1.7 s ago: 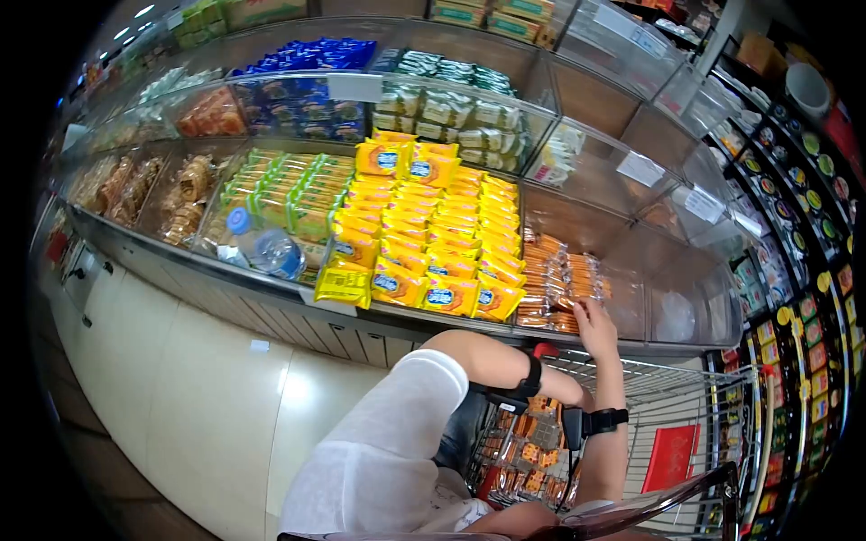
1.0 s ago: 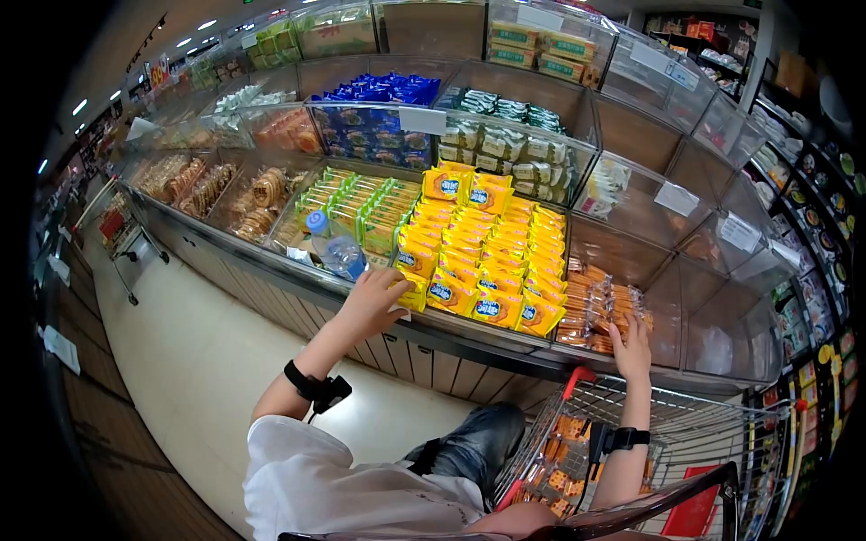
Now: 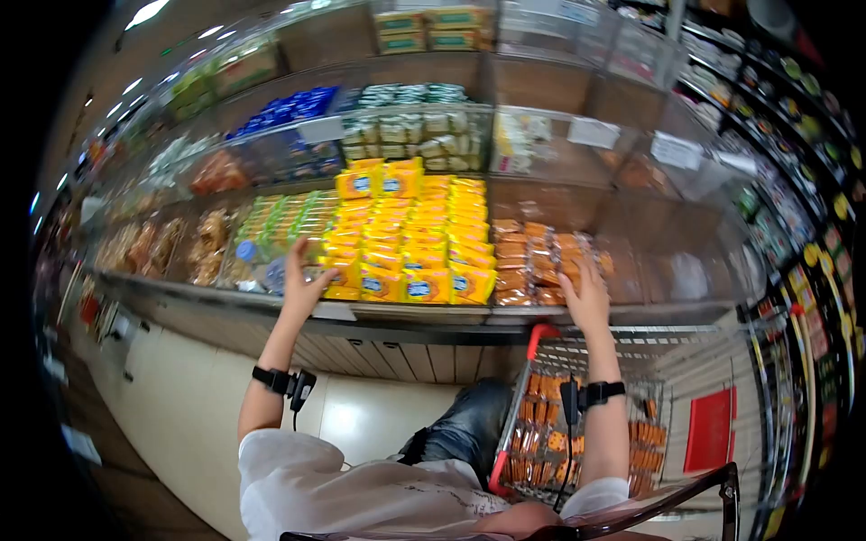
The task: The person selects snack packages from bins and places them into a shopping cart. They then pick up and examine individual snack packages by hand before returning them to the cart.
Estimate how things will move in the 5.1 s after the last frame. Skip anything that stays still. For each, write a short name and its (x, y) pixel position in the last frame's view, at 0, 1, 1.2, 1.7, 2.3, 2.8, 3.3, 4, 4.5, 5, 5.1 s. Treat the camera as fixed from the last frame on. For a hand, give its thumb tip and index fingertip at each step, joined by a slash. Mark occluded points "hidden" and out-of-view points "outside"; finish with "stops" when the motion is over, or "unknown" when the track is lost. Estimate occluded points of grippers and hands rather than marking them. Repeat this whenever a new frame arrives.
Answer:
orange snack packet: hidden hidden hidden (578, 459) (652, 330) (576, 258) (549, 262) (554, 270) stops
orange snack packet: hidden (589, 395) (589, 395) (589, 395) (589, 395) (589, 395) (589, 395) (589, 395) (588, 395) (609, 369) (614, 360)
left hand: (335, 268)/(307, 235) (570, 389)/(583, 376) (563, 387)/(572, 374) (558, 390)/(569, 384) (561, 390)/(571, 381) (558, 392)/(571, 387) (560, 392)/(567, 384) (558, 389)/(571, 384) (560, 390)/(572, 382) (577, 376)/(610, 365) (588, 365)/(623, 349)
right hand: (566, 273)/(578, 257) (613, 431)/(619, 431) (600, 436)/(605, 438) (576, 437)/(579, 446) (665, 320)/(662, 302) (581, 262)/(576, 245) (550, 267)/(550, 260) (622, 389)/(630, 389) (580, 403)/(601, 398) (623, 367)/(610, 373) (629, 353)/(615, 359)

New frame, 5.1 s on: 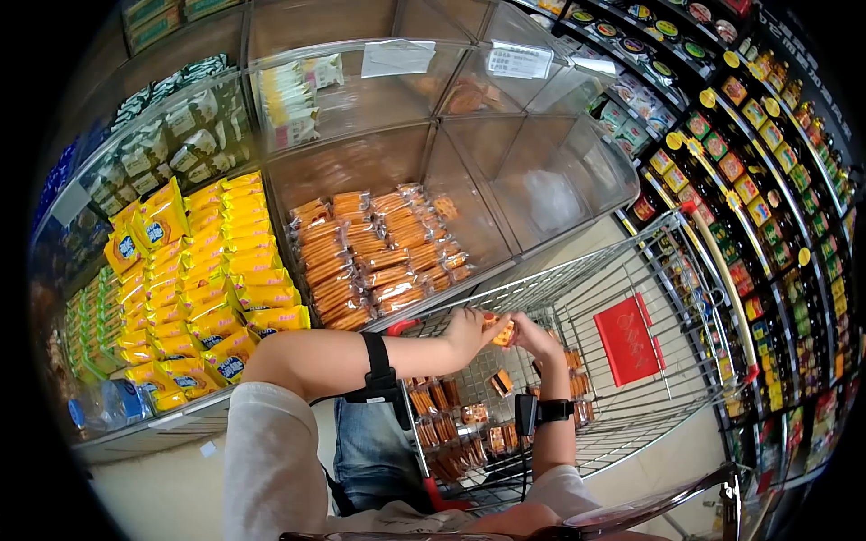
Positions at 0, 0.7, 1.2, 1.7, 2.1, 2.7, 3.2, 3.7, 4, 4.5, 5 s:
orange snack packet: (498, 329) (523, 313) (527, 313) (524, 301) (525, 298) (553, 276) (454, 263) (454, 274) stops
left hand: (470, 343)/(504, 313) (535, 335)/(504, 309) (537, 341)/(512, 305) (537, 329)/(523, 289) (533, 325)/(517, 289) (522, 353)/(515, 324) (448, 369)/(467, 353) stops
right hand: (512, 311)/(498, 320) (553, 290)/(532, 281) (548, 286)/(536, 282) (546, 281)/(536, 268) (530, 289)/(524, 272) (546, 279)/(559, 259) (470, 267)/(459, 245) (480, 258)/(470, 243) (560, 280)/(559, 273) (503, 377)/(513, 370) (492, 389)/(507, 373)

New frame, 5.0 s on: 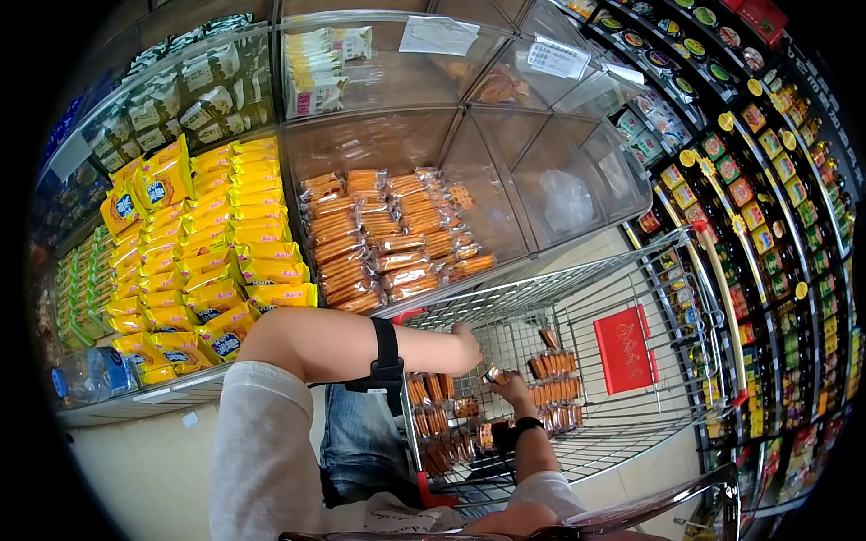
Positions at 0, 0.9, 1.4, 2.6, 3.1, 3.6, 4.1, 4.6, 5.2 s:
orange snack packet: (497, 377) (501, 230) (456, 257) (466, 255) stops
right hand: (487, 385)/(502, 370) (541, 255)/(553, 233) (462, 234)/(461, 244) outside outside outside outside outside (633, 323)/(610, 331)

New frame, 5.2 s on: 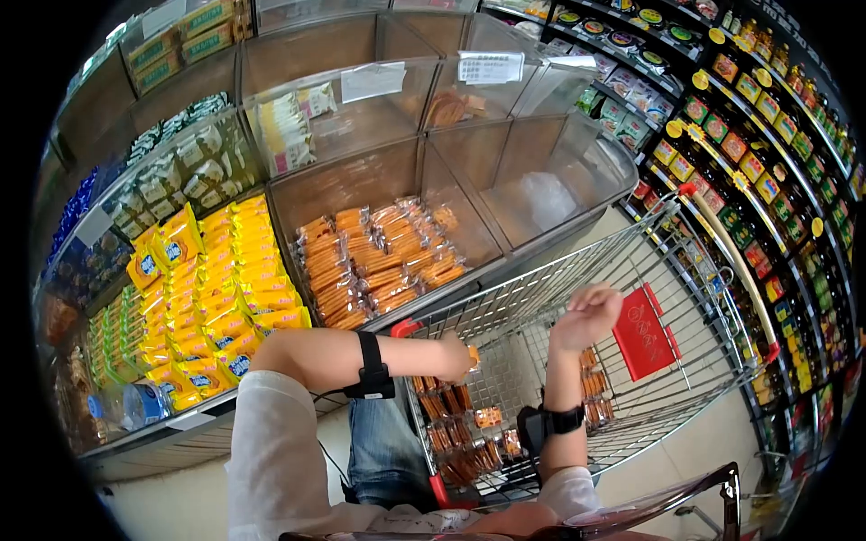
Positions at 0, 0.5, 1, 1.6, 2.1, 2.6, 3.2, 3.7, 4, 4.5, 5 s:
orange snack packet with black stripe: hidden hidden hidden (519, 338) (510, 364) (526, 364) (553, 329) (549, 331) (550, 331) (550, 317) (534, 328)
orange snack packet with black stripe: hidden hidden hidden hidden (507, 375) (517, 351) (514, 320) stops
left hand: (454, 380)/(463, 364) (453, 379)/(460, 365) (454, 378)/(462, 363) (466, 363)/(495, 329) (487, 367)/(510, 334) (516, 368)/(512, 336) (522, 340)/(517, 327) (523, 342)/(516, 331) (525, 342)/(519, 335) (525, 340)/(522, 328) (525, 328)/(519, 330)
right hand: (605, 295)/(585, 309) (463, 367)/(473, 346) (455, 368)/(462, 347) (518, 339)/(523, 320) (522, 338)/(510, 340) (542, 323)/(519, 338) (566, 313)/(561, 308) (563, 314)/(557, 311) (563, 314)/(557, 312) (563, 315)/(559, 299) (551, 324)/(554, 302)

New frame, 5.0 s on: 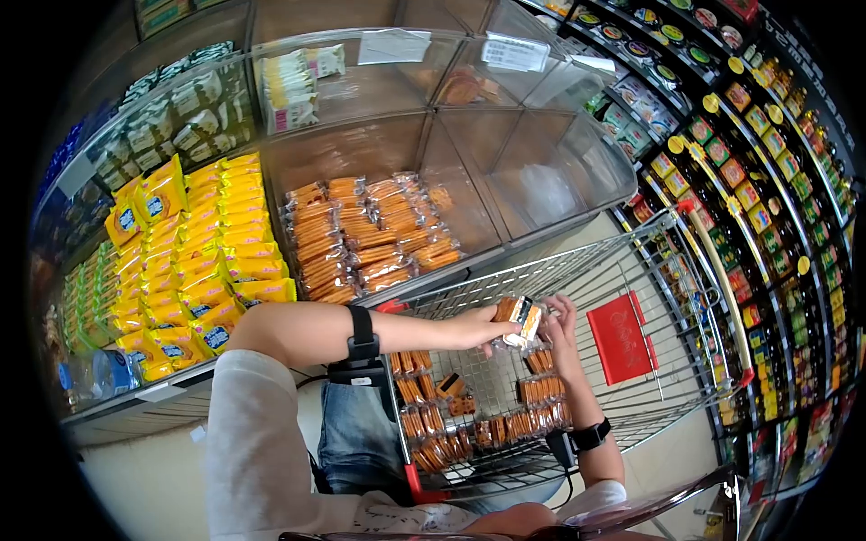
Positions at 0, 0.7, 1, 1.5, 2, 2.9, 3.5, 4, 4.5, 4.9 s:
orange snack packet with black stripe: (525, 322) (485, 208) (421, 235) (430, 237) stops
orange snack packet with black stripe: (509, 314) (484, 193) (416, 226) (425, 227) stops
orange printed snack packet: hidden hidden hidden hidden hidden hidden (525, 342) (512, 361) (523, 337) (525, 351)
orange snack packet with black stripe: hidden hidden hidden hidden hidden hidden hidden hidden (522, 351) (522, 326)
left hand: (519, 322)/(510, 322) (518, 323)/(509, 348) (502, 354)/(503, 364) (441, 368)/(445, 353) (433, 362)/(445, 347) (433, 358)/(444, 350) (483, 354)/(518, 305) (490, 364)/(516, 331) (513, 357)/(511, 321) (523, 337)/(511, 335)
right hand: (544, 320)/(549, 298) (492, 214)/(506, 181) (424, 236)/(415, 215) (506, 256)/(501, 232) (561, 351)/(559, 352) (423, 364)/(430, 349) (543, 339)/(531, 326) (534, 347)/(518, 339) (558, 331)/(541, 321) (551, 341)/(539, 322)

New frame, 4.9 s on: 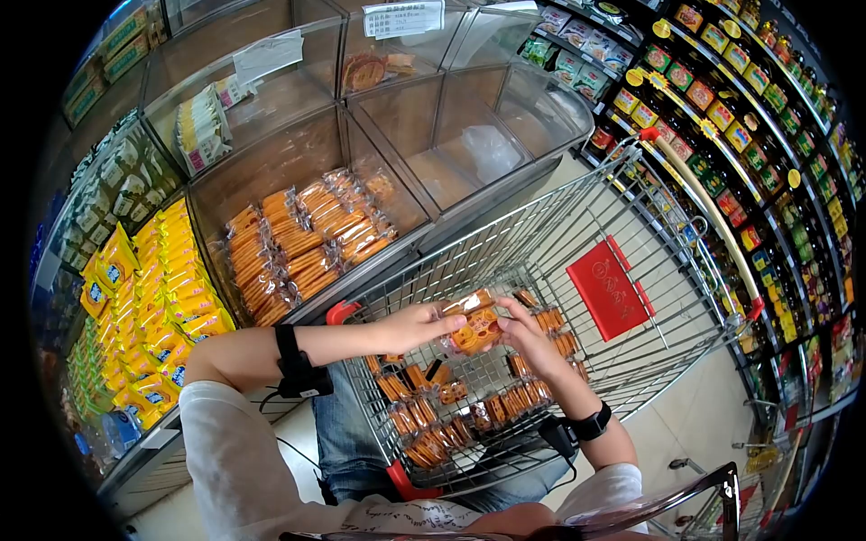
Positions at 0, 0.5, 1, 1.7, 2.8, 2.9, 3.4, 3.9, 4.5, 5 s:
orange printed snack packet: (476, 331) (487, 320) (498, 308) (487, 304) (477, 332) (475, 331) (460, 323) (468, 210) (291, 230) (291, 242)
orange snack packet with black stripe: (467, 304) (459, 289) (460, 290) (450, 290) (469, 313) (467, 315) (463, 314) (451, 202) (286, 222) (282, 233)
left hand: (464, 318)/(461, 315) (454, 297)/(447, 330) (453, 297)/(450, 332) (454, 301)/(451, 327) (464, 349)/(474, 328) (464, 345)/(475, 327) (451, 289)/(464, 330) (428, 251)/(477, 290) (416, 353)/(423, 340) (411, 354)/(418, 341)
right hand: (503, 316)/(490, 295) (507, 314)/(501, 288) (524, 296)/(512, 277) (502, 312)/(494, 310) (485, 336)/(492, 330) (478, 342)/(490, 334) (460, 346)/(458, 304) (468, 247)/(461, 203) (293, 235)/(282, 214) (260, 211)/(273, 205)

